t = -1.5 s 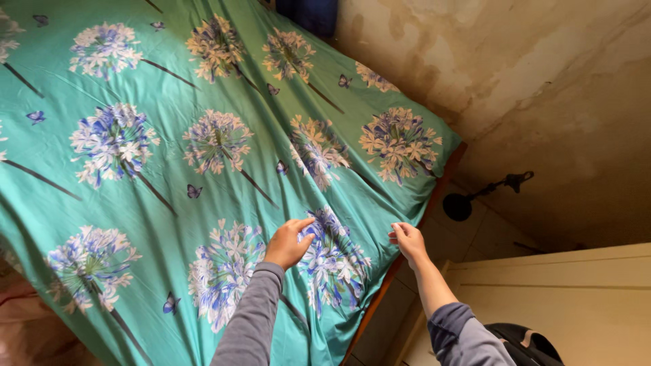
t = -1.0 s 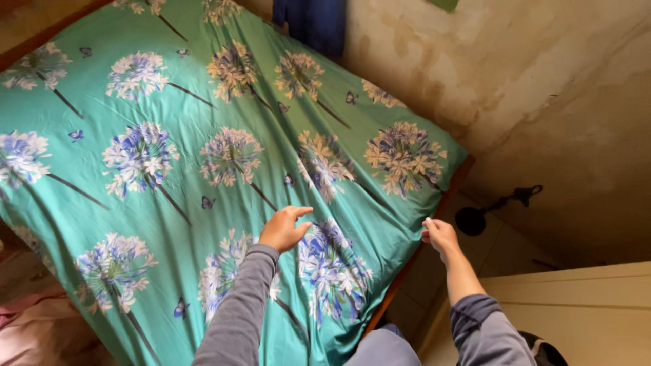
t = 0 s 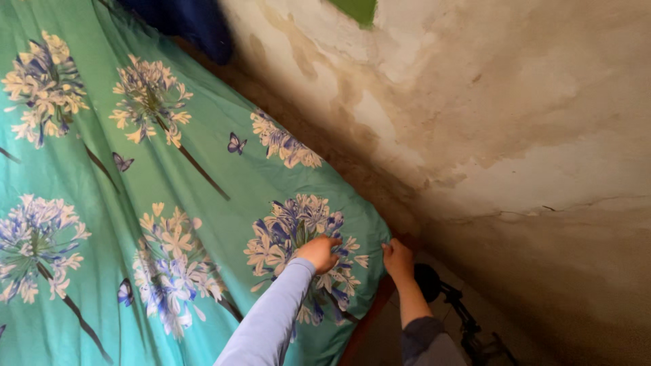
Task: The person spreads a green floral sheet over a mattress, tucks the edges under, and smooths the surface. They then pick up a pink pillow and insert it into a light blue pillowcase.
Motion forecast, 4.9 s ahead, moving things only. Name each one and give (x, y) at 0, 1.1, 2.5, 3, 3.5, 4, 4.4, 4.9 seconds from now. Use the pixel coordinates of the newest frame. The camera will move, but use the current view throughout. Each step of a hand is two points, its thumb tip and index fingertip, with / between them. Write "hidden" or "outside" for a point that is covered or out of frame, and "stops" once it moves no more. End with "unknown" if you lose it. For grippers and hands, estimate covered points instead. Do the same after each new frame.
green floral bed sheet: (163, 203) (195, 205) (213, 195) (207, 193) (190, 197) (186, 182) (189, 199) (227, 209)
left hand: (338, 257)/(340, 242) (339, 255)/(343, 234) (358, 282)/(358, 246) (346, 289)/(359, 238) (331, 231)/(338, 226) (304, 268)/(312, 255) (346, 233)/(351, 222) (376, 262)/(375, 228)
right hand: (385, 241)/(391, 246) (409, 240)/(410, 242) (374, 224)/(363, 228) (353, 235)/(346, 227) (377, 215)/(368, 215) (375, 229)/(369, 218) (364, 275)/(363, 264) (364, 308)/(362, 301)

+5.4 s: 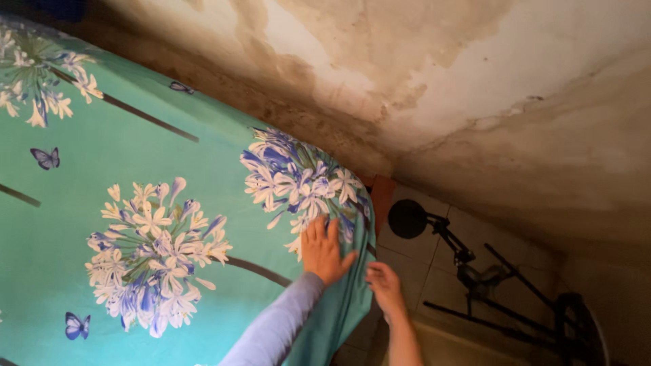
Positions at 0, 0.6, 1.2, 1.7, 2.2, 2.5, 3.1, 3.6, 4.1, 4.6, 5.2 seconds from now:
green floral bed sheet: (163, 219) (169, 212) (165, 212) (167, 214) (153, 241) (158, 247) (146, 263) (151, 274) (150, 274) (146, 260) (60, 321)
left hand: (352, 254)/(334, 219) (330, 254)/(331, 241) (325, 278)/(334, 255) (331, 273)/(341, 250) (311, 348)/(297, 323) (314, 338)/(295, 314) (268, 350)/(259, 351) (268, 345)/(257, 346) (275, 354)/(264, 355) outside/(311, 317) outside
right hand: (369, 269)/(367, 263) (348, 226)/(333, 234) (364, 190)/(347, 190) (369, 205)/(348, 199) (365, 284)/(339, 278) (362, 281)/(336, 273) (326, 307)/(331, 302) (371, 318)/(375, 314) (333, 278)/(312, 267) (364, 241)/(342, 234) (289, 293)/(312, 261)

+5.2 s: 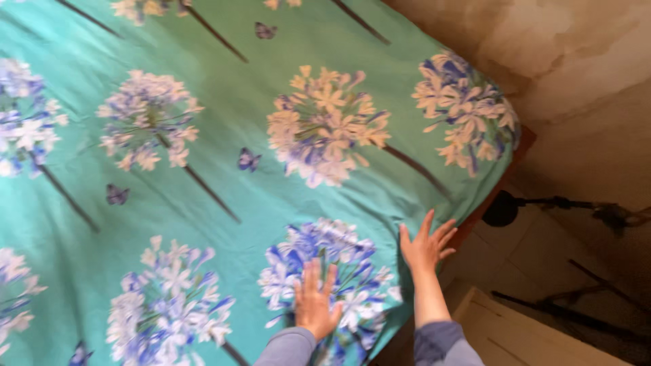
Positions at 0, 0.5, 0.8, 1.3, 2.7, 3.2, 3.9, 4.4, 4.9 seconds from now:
green floral bed sheet: (229, 178) (87, 96) stops
left hand: (342, 304)/(331, 265) outside/(249, 356) outside/(182, 358) outside outside outside outside outside outside
right hand: (397, 230)/(427, 210) (271, 343)/(280, 305) (235, 349)/(251, 321) outside outside outside outside/(6, 327) outside outside

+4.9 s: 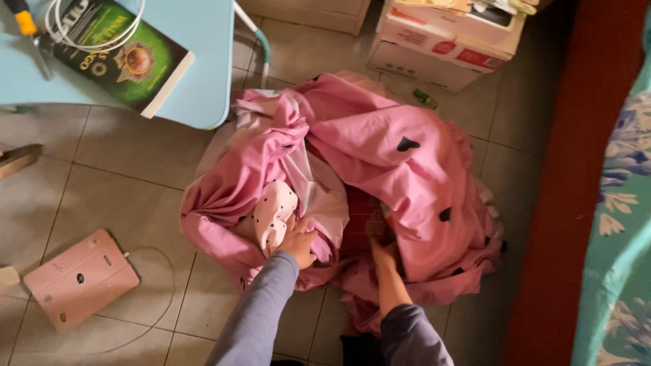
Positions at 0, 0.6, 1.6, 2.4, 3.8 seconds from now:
pink sheet with black hearts: (351, 173) (386, 222) stops
left hand: (312, 258)/(314, 233) (257, 267)/(246, 248) outside outside outside
right hand: (368, 237)/(374, 230) (308, 247)/(304, 233) outside unknown

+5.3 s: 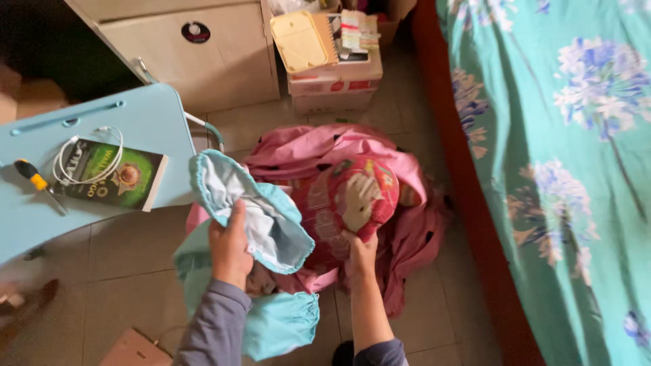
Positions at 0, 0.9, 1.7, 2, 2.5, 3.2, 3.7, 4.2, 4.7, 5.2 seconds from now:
light blue pillowcase: (252, 249) hidden hidden outside outside outside outside outside outside hidden
red Hello Kitty bolster pillow: (351, 203) hidden outside outside outside outside outside outside outside outside

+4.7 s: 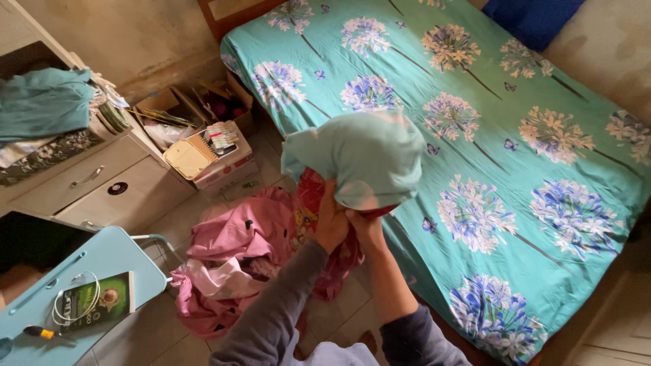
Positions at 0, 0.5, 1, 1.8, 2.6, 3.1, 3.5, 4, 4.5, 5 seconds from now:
light blue pillowcase: (358, 155) (358, 151) (356, 175) (282, 172) (282, 147) (297, 124) (316, 125) (322, 181) (271, 171) (315, 202)
red Hello Kitty bolster pillow: (336, 224) (355, 224) (356, 251) (327, 225) (303, 230) (326, 198) (324, 205) (306, 235) (317, 236) (327, 288)
left hand: (352, 194)/(346, 169) (358, 175)/(354, 158) (338, 241)/(336, 224) (307, 210)/(316, 201) (268, 179)/(273, 170) (319, 181)/(304, 168) (273, 143)/(269, 143) (385, 264)/(388, 241) (294, 172)/(290, 169) (352, 254)/(353, 252)
right hand: (349, 207)/(352, 193) (362, 193)/(375, 175) (395, 164)/(394, 153) (301, 222)/(309, 196) (324, 217)/(336, 211) (338, 215)/(362, 195) (335, 214)/(366, 184) (333, 208)/(345, 183) (314, 219)/(334, 174) (323, 200)/(327, 188)

